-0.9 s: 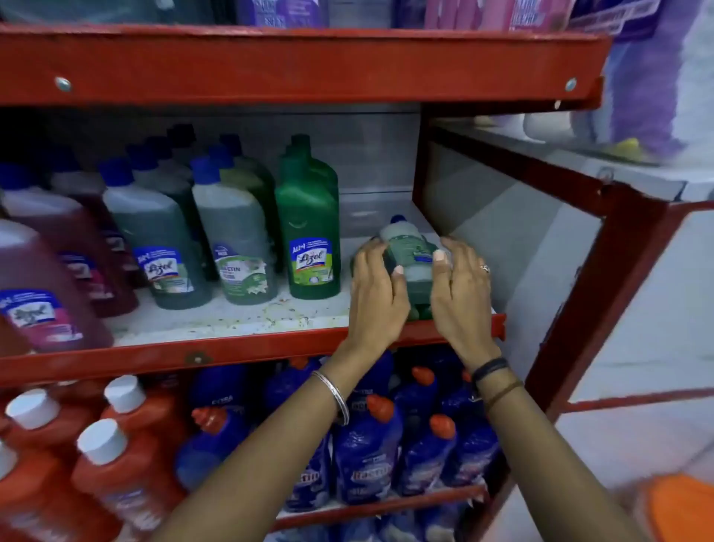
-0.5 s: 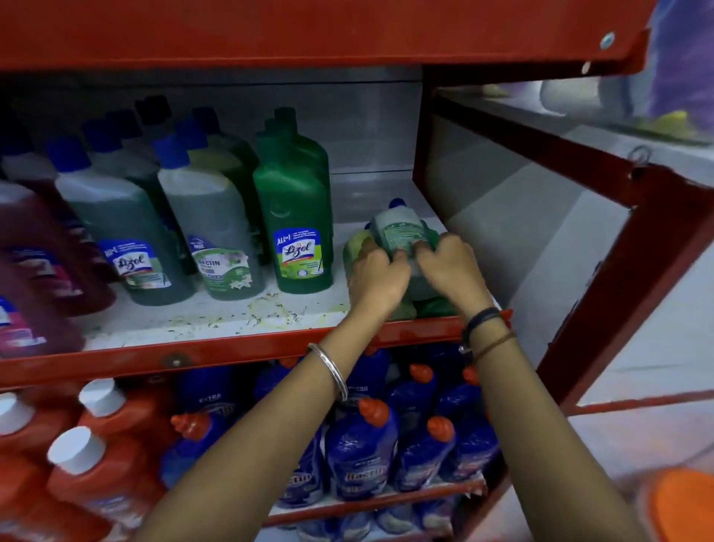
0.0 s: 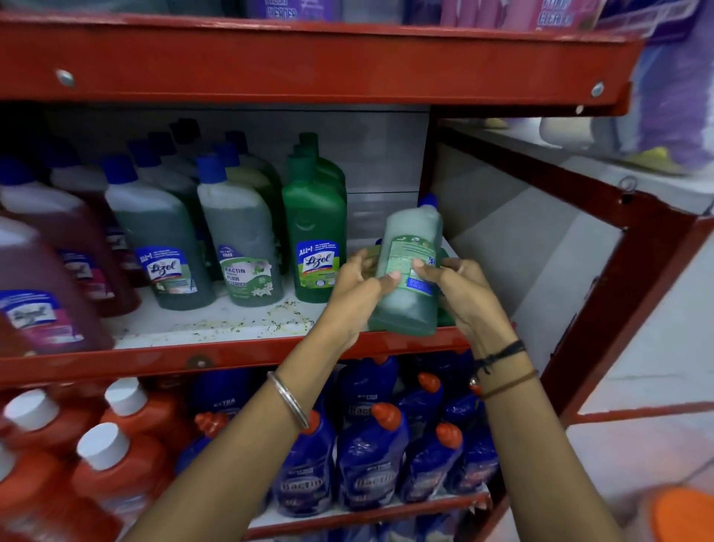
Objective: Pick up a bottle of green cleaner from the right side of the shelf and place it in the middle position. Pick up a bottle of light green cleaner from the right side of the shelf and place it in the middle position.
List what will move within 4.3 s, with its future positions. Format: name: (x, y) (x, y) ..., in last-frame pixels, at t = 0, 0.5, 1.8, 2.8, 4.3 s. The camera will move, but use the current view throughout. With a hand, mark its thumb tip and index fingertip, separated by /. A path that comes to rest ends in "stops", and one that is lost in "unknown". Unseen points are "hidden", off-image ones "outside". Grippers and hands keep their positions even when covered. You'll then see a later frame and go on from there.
green cleaner bottle with blue cap: (408, 268) (239, 268) (116, 262) (139, 264) (139, 264)
light green cleaner bottle with blue cap: (379, 283) (379, 283) (379, 283) (379, 283) (275, 259)
left hand: (401, 275)/(389, 251) (232, 312)/(216, 257) (107, 350)/(125, 302) (222, 301)/(208, 262) (260, 309)/(250, 274)
right hand: (412, 265)/(415, 265) (241, 298)/(261, 262) (109, 291)/(128, 272) (257, 287)/(263, 285) (255, 298)/(287, 252)

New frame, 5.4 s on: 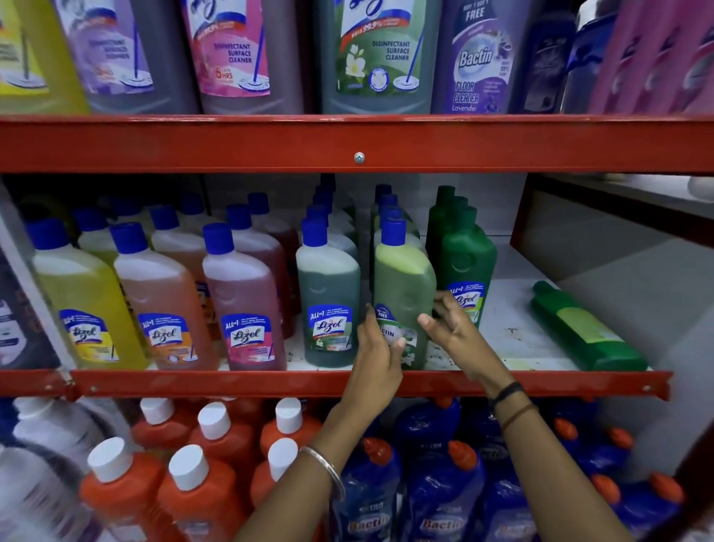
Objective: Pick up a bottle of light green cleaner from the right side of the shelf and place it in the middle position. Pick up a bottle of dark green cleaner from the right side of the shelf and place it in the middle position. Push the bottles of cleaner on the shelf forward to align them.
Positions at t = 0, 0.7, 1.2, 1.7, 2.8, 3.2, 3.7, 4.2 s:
dark green cleaner bottle with green cap: (586, 329) (586, 329) (581, 326) (556, 293) (478, 294) (475, 296) (480, 301) (481, 302)
left hand: (402, 336)/(373, 300) (466, 324)/(455, 294) (582, 326)/(554, 324) (550, 325)/(523, 290) (464, 372)/(486, 338) (458, 363)/(439, 301) (464, 379)/(447, 311) (395, 319)/(373, 290)
right hand: (417, 320)/(416, 302) (475, 306)/(476, 302) (583, 322)/(588, 332) (550, 320)/(556, 304) (468, 310)/(477, 295) (495, 303)/(483, 296) (510, 316)/(489, 323) (429, 320)/(432, 304)

